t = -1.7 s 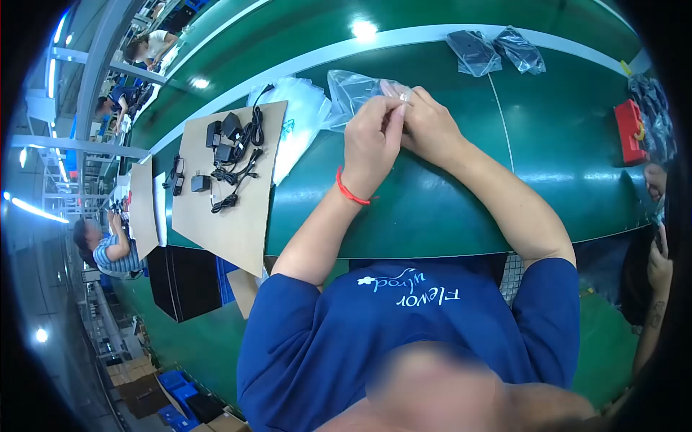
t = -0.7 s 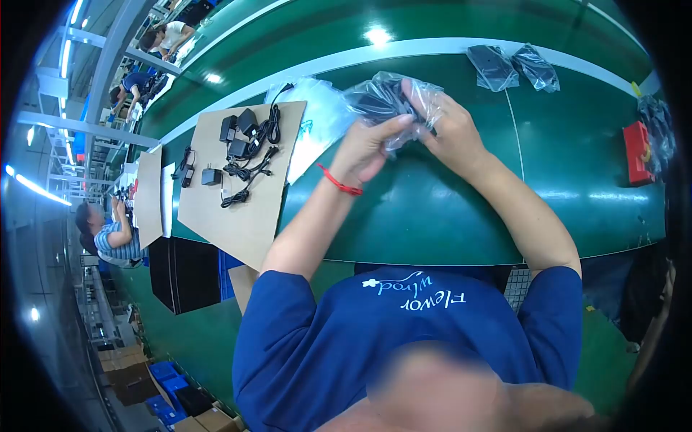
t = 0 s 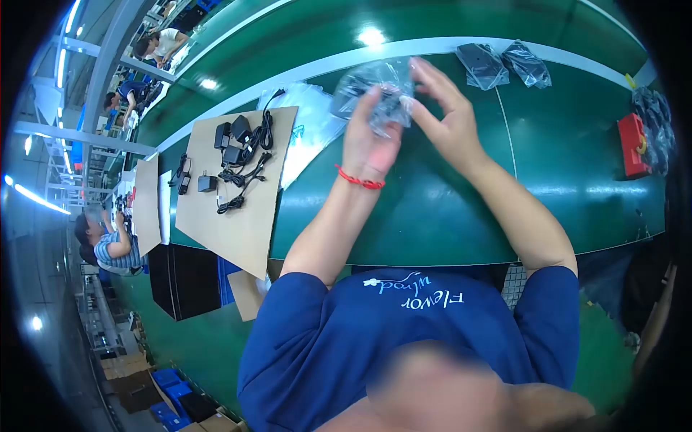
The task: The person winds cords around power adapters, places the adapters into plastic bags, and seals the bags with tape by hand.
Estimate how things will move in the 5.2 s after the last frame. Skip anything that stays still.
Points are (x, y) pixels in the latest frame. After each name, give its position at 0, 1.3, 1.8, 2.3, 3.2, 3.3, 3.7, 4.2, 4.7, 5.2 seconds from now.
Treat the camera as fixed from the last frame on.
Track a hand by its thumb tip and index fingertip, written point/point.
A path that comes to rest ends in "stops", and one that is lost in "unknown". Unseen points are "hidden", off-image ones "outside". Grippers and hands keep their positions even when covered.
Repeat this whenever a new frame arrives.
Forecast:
black power adapter with cord: (376, 99) (421, 136) (449, 172) (393, 117) (572, 109) (568, 108) (562, 119) stops
clear plastic bag: (374, 95) (423, 129) (451, 174) (393, 113) (574, 114) (569, 113) (563, 122) stops
black power adapter with cord: (206, 184) (206, 184) (206, 184) (206, 184) (209, 179) (203, 177) (170, 128) (274, 55) (378, 95) (385, 106)
left hand: (374, 91)/(378, 84) (425, 153)/(404, 114) (455, 185)/(444, 152) (361, 108)/(375, 99) (213, 178)/(200, 194) (208, 167)/(195, 179) (180, 112)/(166, 101) (279, 47)/(261, 39) (380, 88)/(362, 74) (401, 111)/(385, 92)
right hand: (411, 103)/(409, 67) (415, 96)/(403, 104) (410, 137)/(408, 140) (393, 132)/(394, 76) (570, 109)/(575, 91) (562, 109)/(568, 88) (427, 103)/(413, 66) (399, 132)/(374, 126) (446, 70)/(440, 49) (413, 106)/(409, 77)

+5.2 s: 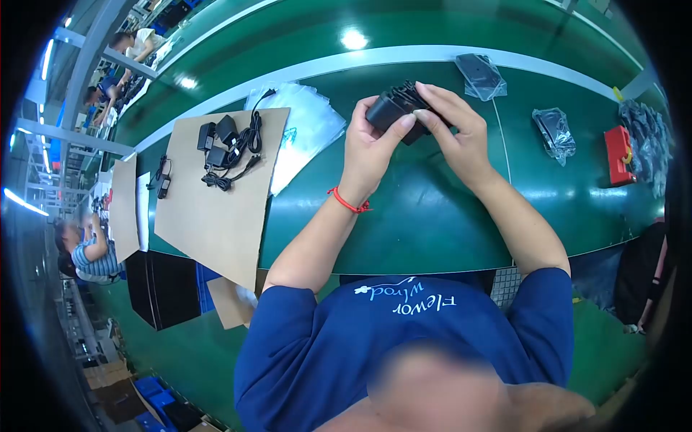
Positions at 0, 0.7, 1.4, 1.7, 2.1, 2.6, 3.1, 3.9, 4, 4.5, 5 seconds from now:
black power adapter with cord: (395, 114) (398, 121) (367, 120) (337, 113) (377, 124) (379, 123) (421, 98) (411, 132) (403, 133) (412, 121) (398, 139)
clear plastic bag: hidden hidden hidden hidden hidden hidden (308, 113) (369, 123) (369, 131) (363, 146) (368, 133)
left hand: (411, 120)/(392, 99) (403, 119)/(398, 106) (366, 100)/(366, 92) (337, 93)/(339, 87) (398, 118)/(381, 100) (392, 117)/(376, 103) (327, 95)/(315, 102) (388, 138)/(384, 136) (384, 142)/(379, 138) (381, 140)/(377, 140) (377, 141)/(376, 139)
right hand: (423, 115)/(420, 86) (420, 115)/(417, 87) (391, 148)/(394, 100) (408, 118)/(391, 114) (429, 104)/(421, 101) (391, 143)/(394, 103) (420, 116)/(433, 81) (426, 141)/(413, 141) (414, 143)/(418, 148) (418, 126)/(418, 139) (397, 160)/(404, 145)

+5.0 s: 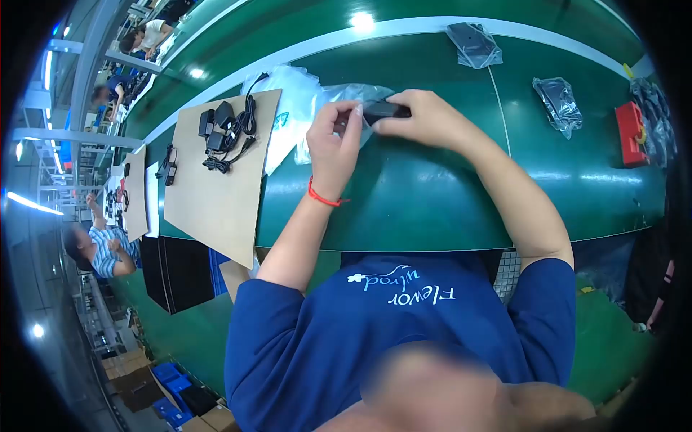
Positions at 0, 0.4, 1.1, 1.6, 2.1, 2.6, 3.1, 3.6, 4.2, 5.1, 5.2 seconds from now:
black power adapter with cord: (384, 111) (396, 100) (378, 92) (370, 82) (354, 78) (398, 81) (422, 130) (410, 121) (422, 69) (565, 100) (565, 100)
clear plastic bag: (349, 106) (357, 84) (363, 88) (368, 81) (356, 71) (408, 73) (426, 120) (417, 122) (420, 64) (566, 103) (566, 103)
black power adapter with cord: (206, 122) (206, 122) (206, 122) (206, 122) (206, 122) (206, 122) (206, 122) (206, 122) (206, 122) (159, 149) (145, 142)
left hand: (359, 113)/(358, 112) (386, 114)/(383, 110) (360, 104)/(357, 88) (377, 86)/(385, 76) (347, 75)/(353, 68) (394, 92)/(386, 67) (434, 139)/(430, 106) (434, 148)/(411, 105) (386, 90)/(358, 69) (166, 141)/(167, 145) (150, 138)/(154, 136)
right hand: (383, 132)/(392, 118) (394, 119)/(392, 80) (392, 113)/(386, 68) (391, 106)/(378, 75) (401, 79)/(403, 62) (426, 56)/(410, 51) (429, 94)/(417, 96) (421, 103)/(401, 111) (377, 122)/(380, 44) (569, 89)/(586, 66) (549, 68)/(562, 42)

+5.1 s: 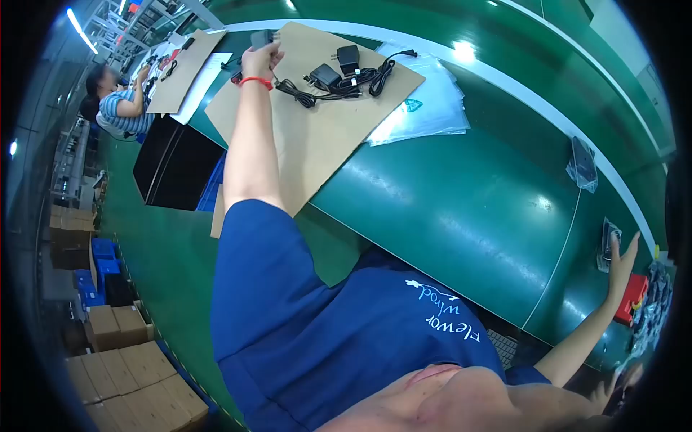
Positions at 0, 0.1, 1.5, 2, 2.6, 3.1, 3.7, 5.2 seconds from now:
black power adapter with cord: (262, 41) (262, 23) (531, 149) (519, 144) (522, 152) (522, 156) (494, 113) (528, 148)
left hand: (272, 39)/(267, 42) (266, 24)/(269, 25) (542, 164)/(539, 133) (533, 161)/(529, 130) (531, 168)/(529, 138) (532, 169)/(530, 139) (514, 116)/(512, 101) (451, 102)/(434, 99)
right hand: (616, 240)/(635, 233) (618, 222)/(636, 211) (573, 158)/(573, 130) (542, 168)/(552, 135) (519, 176)/(557, 139) (521, 177)/(551, 138) (521, 169)/(528, 143) (522, 158)/(542, 143)

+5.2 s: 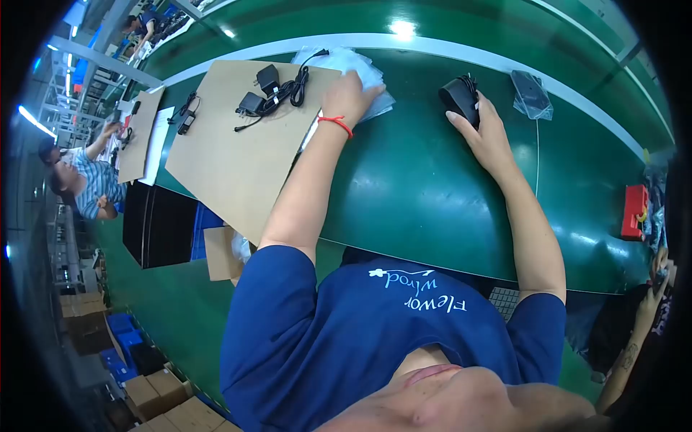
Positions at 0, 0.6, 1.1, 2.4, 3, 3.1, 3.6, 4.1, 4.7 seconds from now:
black power adapter with cord: (461, 100) (497, 102) (473, 132) (469, 113) (454, 102) (450, 97) (431, 92) (451, 92) (499, 122)
clear plastic bag: (362, 86) (431, 116) (440, 98) (440, 102) (452, 103) (452, 99) (435, 85) (461, 86) (502, 117)
left hand: (370, 85)/(354, 88) (438, 125)/(432, 127) (429, 107)/(428, 105) (430, 117)/(429, 101) (453, 116)/(453, 104) (454, 111)/(454, 101) (423, 88)/(424, 82) (450, 98)/(451, 84) (470, 86)/(471, 75)
right hand: (452, 113)/(473, 90) (484, 109)/(472, 103) (464, 152)/(455, 138) (450, 133)/(468, 83) (461, 133)/(459, 90) (461, 135)/(451, 102) (454, 124)/(458, 116) (477, 97)/(466, 87) (491, 98)/(483, 94)

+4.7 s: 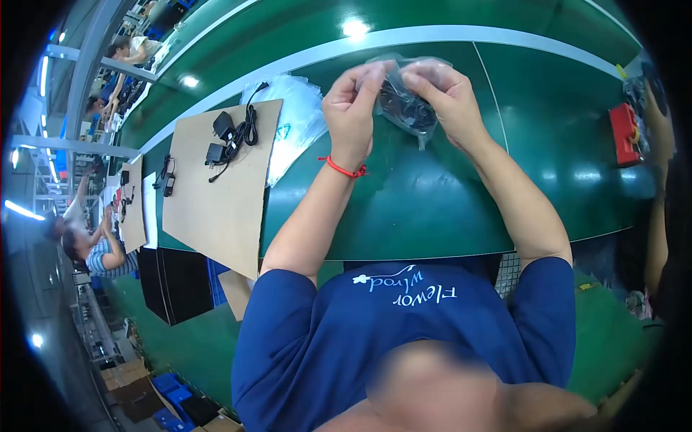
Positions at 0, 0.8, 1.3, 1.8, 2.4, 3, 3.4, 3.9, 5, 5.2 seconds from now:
black power adapter with cord: (404, 104) (415, 111) (404, 113) (376, 107) (533, 71) (559, 104) stops
clear plastic bag: (404, 97) (410, 100) (397, 97) (369, 99) (532, 73) (560, 107) stops
black power adapter with cord: (223, 125) (223, 125) (223, 125) (223, 125) (199, 112) (178, 99) (177, 61) (284, 21) (342, 89) (341, 94)
left hand: (381, 74)/(382, 63) (403, 91)/(399, 83) (380, 95)/(377, 86) (345, 93)/(327, 81) (230, 94)/(208, 94) (178, 104)/(176, 100) (149, 57)/(164, 25) (266, 24)/outside (367, 90)/(352, 76) (353, 86)/(346, 77)
right hand: (411, 77)/(403, 75) (422, 74)/(415, 67) (405, 92)/(403, 88) (401, 94)/(410, 52) (528, 63)/(527, 58) (550, 68)/(560, 47) (350, 85)/(335, 28) (374, 76)/(369, 61) (364, 117)/(360, 60) (369, 114)/(356, 67)

